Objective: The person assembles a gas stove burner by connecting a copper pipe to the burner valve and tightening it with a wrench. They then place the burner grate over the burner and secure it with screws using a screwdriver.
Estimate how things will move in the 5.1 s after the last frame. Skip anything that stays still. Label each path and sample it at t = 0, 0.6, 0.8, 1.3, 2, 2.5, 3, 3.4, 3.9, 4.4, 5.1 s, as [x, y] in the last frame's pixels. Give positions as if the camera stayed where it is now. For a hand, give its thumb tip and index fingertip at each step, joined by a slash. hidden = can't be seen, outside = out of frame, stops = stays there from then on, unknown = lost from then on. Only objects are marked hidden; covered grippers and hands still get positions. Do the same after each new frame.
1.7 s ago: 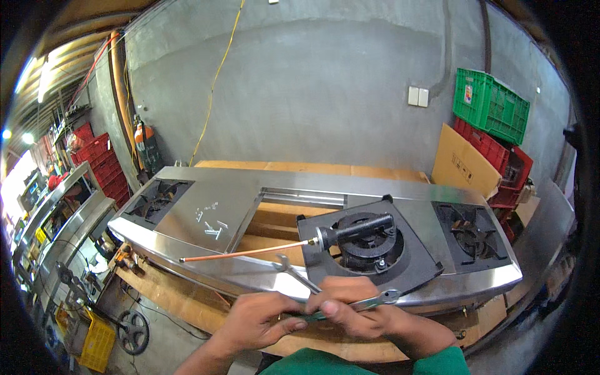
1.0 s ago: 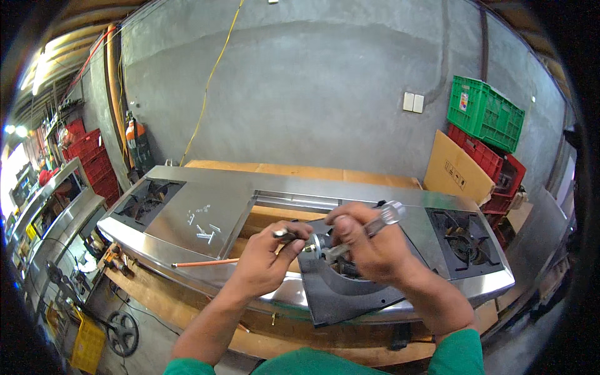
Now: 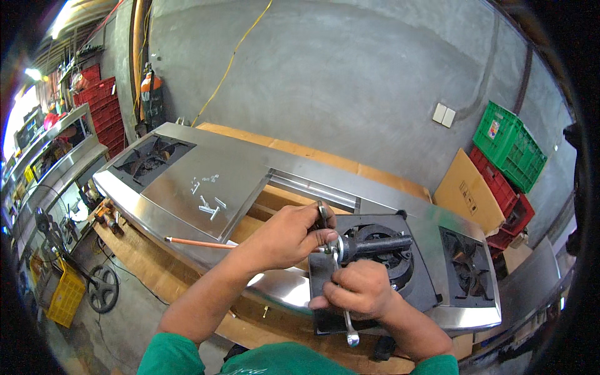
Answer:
long silver combination wrench: [343, 298] [334, 297] [335, 297] [337, 298] [334, 297] [333, 298] [331, 300] [332, 297] [332, 298] [331, 297] [326, 295]
shorter steel wrench: [324, 220] [333, 219] [330, 215] [328, 221] [317, 219] [317, 216] [321, 275] [306, 246] [312, 215] [311, 215] [326, 272]
left hand: [334, 236]/[326, 226] [339, 235]/[334, 219] [338, 234]/[330, 217] [335, 233]/[327, 221] [324, 221]/[317, 212] [323, 208]/[316, 210] [328, 286]/[334, 270] [314, 252]/[311, 240] [316, 195]/[316, 203] [316, 195]/[314, 207] [327, 286]/[334, 270]
right hand: [317, 302]/[332, 290] [328, 304]/[325, 297] [329, 301]/[324, 294] [328, 290]/[329, 270] [330, 285]/[334, 273] [328, 285]/[337, 273] [326, 287]/[330, 270] [329, 287]/[334, 271] [329, 286]/[331, 268] [328, 284]/[335, 274] [322, 283]/[326, 262]

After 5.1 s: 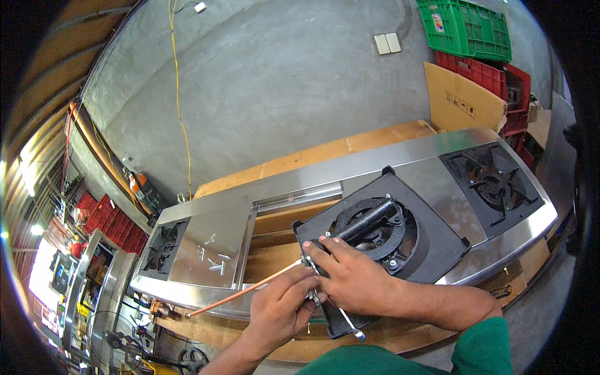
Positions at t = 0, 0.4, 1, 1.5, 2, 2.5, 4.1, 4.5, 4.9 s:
long silver combination wrench: [333, 299] [337, 297] [337, 297] [341, 296] [342, 297] [342, 290] stops
shorter steel wrench: [310, 283] [272, 239] [289, 235] [293, 230] [309, 266] [273, 226] [302, 231] [307, 255] [285, 219]
left hand: [320, 294]/[315, 279] [262, 230]/[265, 230] [282, 218]/[287, 226] [287, 214]/[292, 225] [323, 269]/[312, 256] [269, 218]/[271, 223] [308, 234]/[297, 232] [325, 258]/[308, 245] [283, 201]/[282, 211]
right hand: [325, 289]/[317, 269] [328, 286]/[324, 272] [328, 287]/[328, 273] [331, 284]/[327, 272] [330, 287]/[320, 268] [333, 284]/[319, 270] [331, 283]/[324, 268] [331, 279]/[323, 260] [333, 278]/[319, 264]

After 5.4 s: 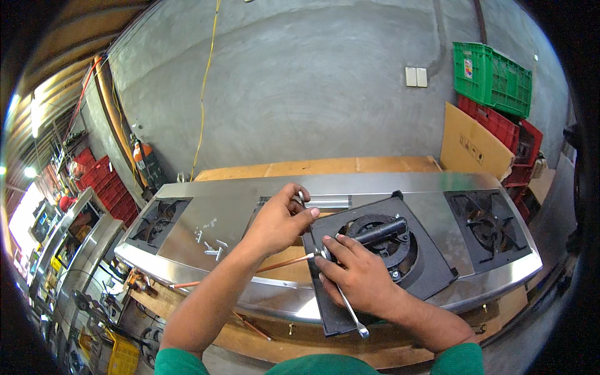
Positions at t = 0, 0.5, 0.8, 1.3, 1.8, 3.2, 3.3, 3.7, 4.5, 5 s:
long silver combination wrench: [341, 294] [338, 290] [338, 290] [344, 294] [348, 292] [326, 294] [325, 295] [346, 290] outside [325, 352]
shorter steel wrench: [307, 220] [307, 222] [311, 223] [322, 244] [336, 270] [333, 283] [330, 286] hidden hidden [245, 337]
left hand: [316, 204]/[308, 200] [296, 178]/[303, 193] [298, 180]/[307, 197] [324, 211]/[329, 229] [356, 309]/[339, 228] [357, 283]/[336, 240] [355, 282]/[339, 247] [359, 305]/[360, 263] [258, 374]/[276, 336] [250, 347]/[252, 334]
right hand: [329, 277]/[320, 256] [327, 272]/[331, 236] [328, 272]/[331, 236] [327, 274]/[330, 240] [328, 270]/[330, 242] [322, 257]/[322, 239] [323, 259]/[319, 237] [325, 256]/[320, 228] [304, 361]/[303, 355] [345, 349]/[350, 339]

